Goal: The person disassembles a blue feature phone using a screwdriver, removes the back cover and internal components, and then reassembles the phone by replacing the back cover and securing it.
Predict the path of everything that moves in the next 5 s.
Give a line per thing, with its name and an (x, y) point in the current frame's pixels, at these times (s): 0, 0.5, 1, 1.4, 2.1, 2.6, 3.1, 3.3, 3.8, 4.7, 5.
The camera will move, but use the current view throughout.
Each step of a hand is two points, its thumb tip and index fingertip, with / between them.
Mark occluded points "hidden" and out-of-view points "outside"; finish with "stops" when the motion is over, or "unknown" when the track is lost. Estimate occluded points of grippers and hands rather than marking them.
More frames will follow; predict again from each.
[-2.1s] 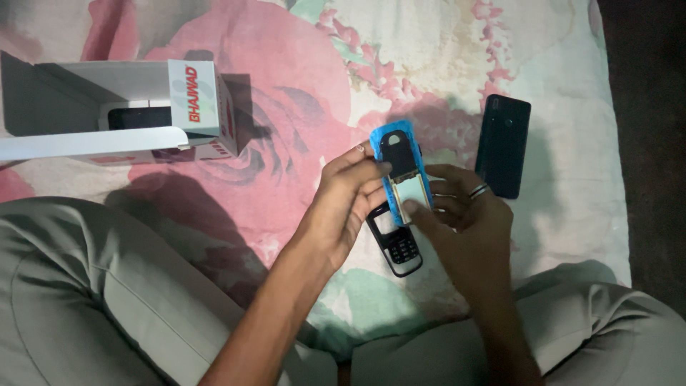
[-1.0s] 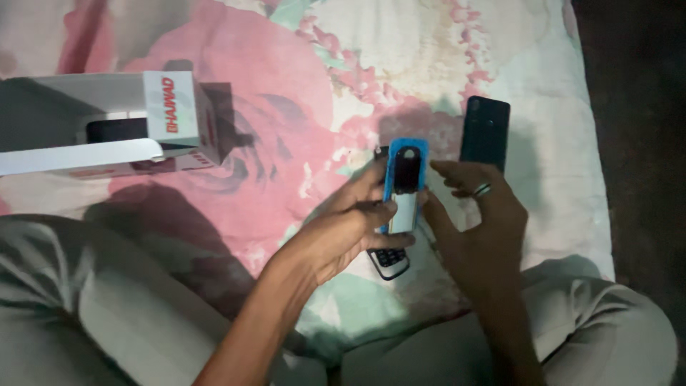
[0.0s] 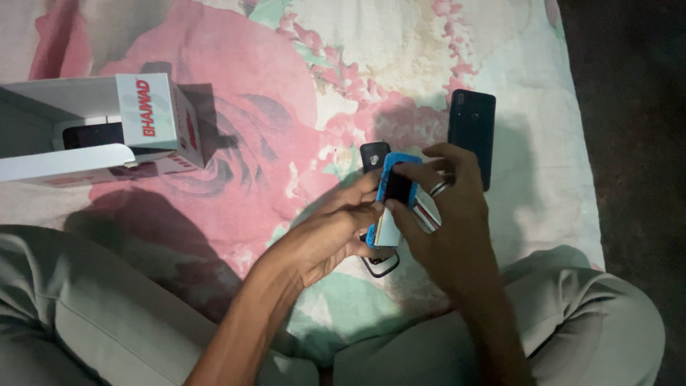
blue feature phone body with circuit board and screen: (393, 200) (392, 203) (390, 200) (389, 198) (388, 201) (390, 205) (392, 208) (390, 210) (386, 209) (383, 206) (388, 217)
left hand: (379, 212)/(396, 170) (380, 208)/(397, 176) (372, 192)/(378, 176) (372, 185)/(379, 171) (372, 179)/(392, 178) (378, 188)/(399, 184) (383, 200)/(396, 187) (380, 198)/(382, 185) (379, 195)/(391, 198) (376, 189)/(385, 205) (386, 201)/(389, 215)
right hand: (393, 206)/(403, 168) (406, 204)/(412, 188) (394, 208)/(406, 191) (390, 205)/(394, 185) (399, 191)/(397, 184) (400, 196)/(394, 191) (401, 199)/(402, 193) (398, 203)/(402, 200) (392, 200)/(397, 199) (408, 188)/(407, 181) (422, 188)/(410, 163)

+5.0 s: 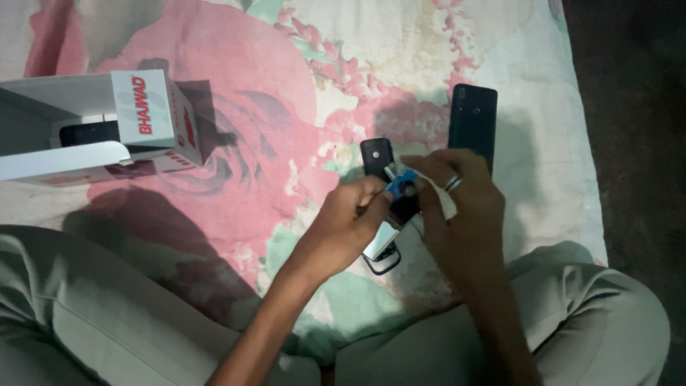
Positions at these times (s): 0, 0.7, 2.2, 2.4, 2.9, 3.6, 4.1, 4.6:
blue feature phone body with circuit board and screen: (390, 213) (391, 217) (385, 220) (384, 220) (388, 220) (386, 227) stops
left hand: (388, 197)/(391, 212) (390, 200)/(392, 214) (385, 186)/(378, 212) (385, 187)/(373, 214) (388, 188)/(375, 209) (394, 196)/(377, 216) (391, 202)/(365, 213) (393, 208)/(368, 213)
right hand: (425, 183)/(413, 158) (417, 189)/(411, 174) (414, 189)/(411, 174) (410, 188)/(410, 175) (416, 190)/(417, 182) (414, 190)/(408, 179) (408, 190)/(403, 179) (404, 188)/(399, 179)

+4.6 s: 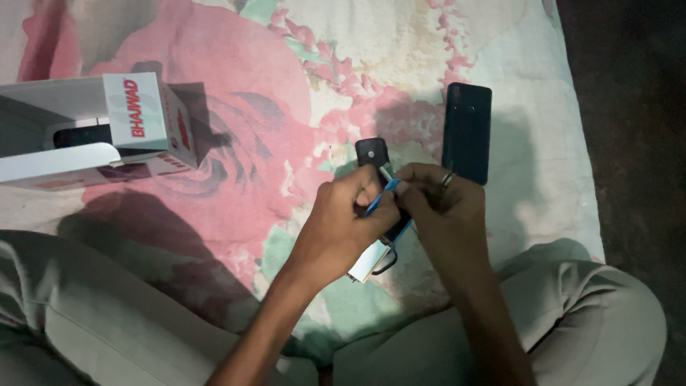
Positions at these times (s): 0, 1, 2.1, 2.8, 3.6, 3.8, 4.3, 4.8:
blue feature phone body with circuit board and screen: (386, 226) (391, 226) (393, 215) (365, 179) (372, 184) (377, 189) (375, 184) (381, 183)
left hand: (390, 207)/(365, 212) (394, 198)/(377, 213) (383, 197)/(367, 199) (342, 162)/(351, 163) (353, 161)/(364, 159) (357, 168)/(366, 164) (359, 165)/(366, 156) (375, 181)/(373, 159)
right hand: (401, 187)/(396, 178) (411, 185)/(403, 174) (401, 185)/(404, 158) (376, 242)/(385, 175) (372, 237)/(388, 150) (376, 237)/(392, 149) (388, 200)/(401, 151) (377, 204)/(401, 163)

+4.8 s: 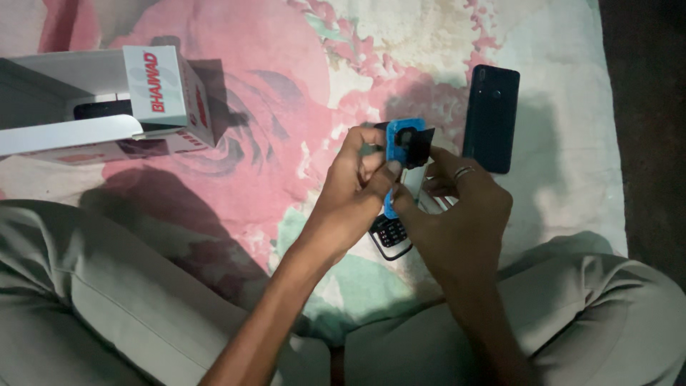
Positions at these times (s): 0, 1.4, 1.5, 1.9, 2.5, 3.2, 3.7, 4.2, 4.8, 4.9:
blue feature phone body with circuit board and screen: (403, 168) (399, 161) (397, 161) (394, 155) (393, 158) (396, 167) (394, 168) (400, 182) (404, 175) (402, 167)
left hand: (397, 166)/(396, 143) (392, 157)/(381, 138) (391, 156)/(380, 135) (388, 153)/(396, 121) (382, 157)/(397, 127) (388, 158)/(407, 133) (387, 161)/(408, 141) (390, 169)/(414, 157) (395, 187)/(418, 146) (393, 185)/(414, 136)
right hand: (398, 189)/(425, 147) (397, 193)/(415, 154) (396, 192)/(417, 156) (399, 201)/(414, 156) (405, 213)/(415, 155) (396, 223)/(413, 148) (404, 224)/(402, 170) (430, 183)/(427, 163) (425, 188)/(441, 137) (424, 195)/(438, 140)

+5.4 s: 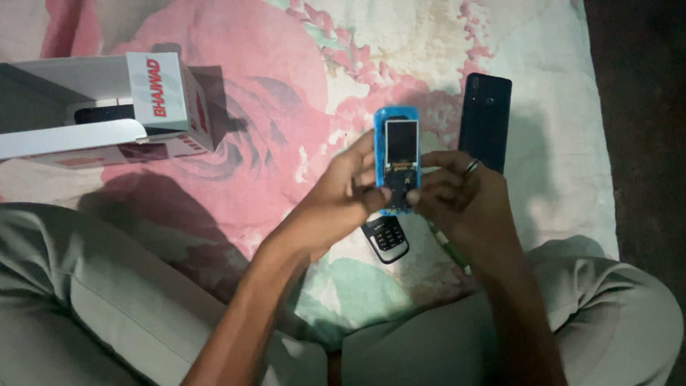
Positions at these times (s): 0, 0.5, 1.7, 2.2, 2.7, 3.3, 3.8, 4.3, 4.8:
blue feature phone body with circuit board and screen: (398, 161) (398, 161) (400, 168) (406, 178) (394, 159) (400, 164) stops
left hand: (389, 201)/(406, 133) (379, 211)/(400, 149) (395, 200)/(412, 165) (403, 199)/(421, 161) (392, 186)/(403, 142) (392, 173)/(406, 157) (393, 165)/(409, 156) (392, 165)/(408, 152) (391, 167)/(407, 150)
right hand: (411, 199)/(418, 164) (402, 196)/(406, 175) (411, 190)/(408, 181) (417, 183)/(418, 193) (416, 187)/(413, 173) (423, 167)/(413, 177) (420, 172)/(414, 176) (413, 184)/(413, 175) (419, 178)/(413, 170)

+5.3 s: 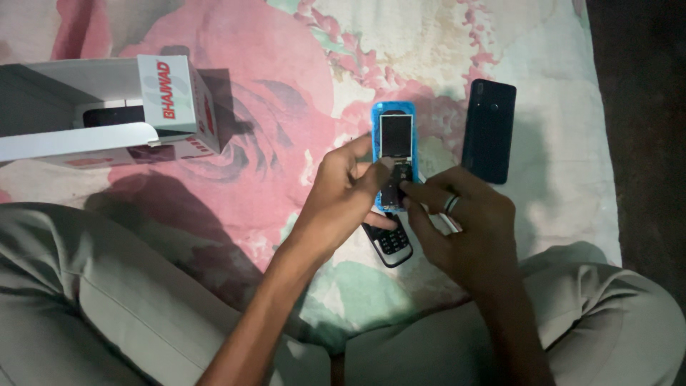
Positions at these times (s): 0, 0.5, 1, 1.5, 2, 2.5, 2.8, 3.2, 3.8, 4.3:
blue feature phone body with circuit board and screen: (396, 157) (403, 157) (409, 159) (410, 159) (412, 158) (392, 143) (378, 136) (373, 137) (368, 136) (383, 152)
black phone front cover frame: (386, 232) (386, 232) (386, 232) (386, 232) (386, 232) (372, 219) (391, 211) (386, 210) (398, 194) (437, 160)
left hand: (391, 162)/(401, 137) (399, 167)/(410, 141) (405, 167)/(416, 147) (403, 168)/(414, 148) (403, 168)/(415, 147) (380, 134)/(401, 137) (363, 125)/(388, 135) (360, 127)/(385, 133) (352, 127)/(378, 132) (371, 148)/(386, 144)
right hand: (411, 202)/(408, 182) (417, 187)/(426, 162) (426, 184)/(418, 171) (427, 179)/(417, 170) (460, 165)/(430, 179) (366, 242)/(370, 201) (390, 229)/(403, 215) (389, 231)/(400, 211) (407, 198)/(400, 199) (461, 168)/(442, 158)

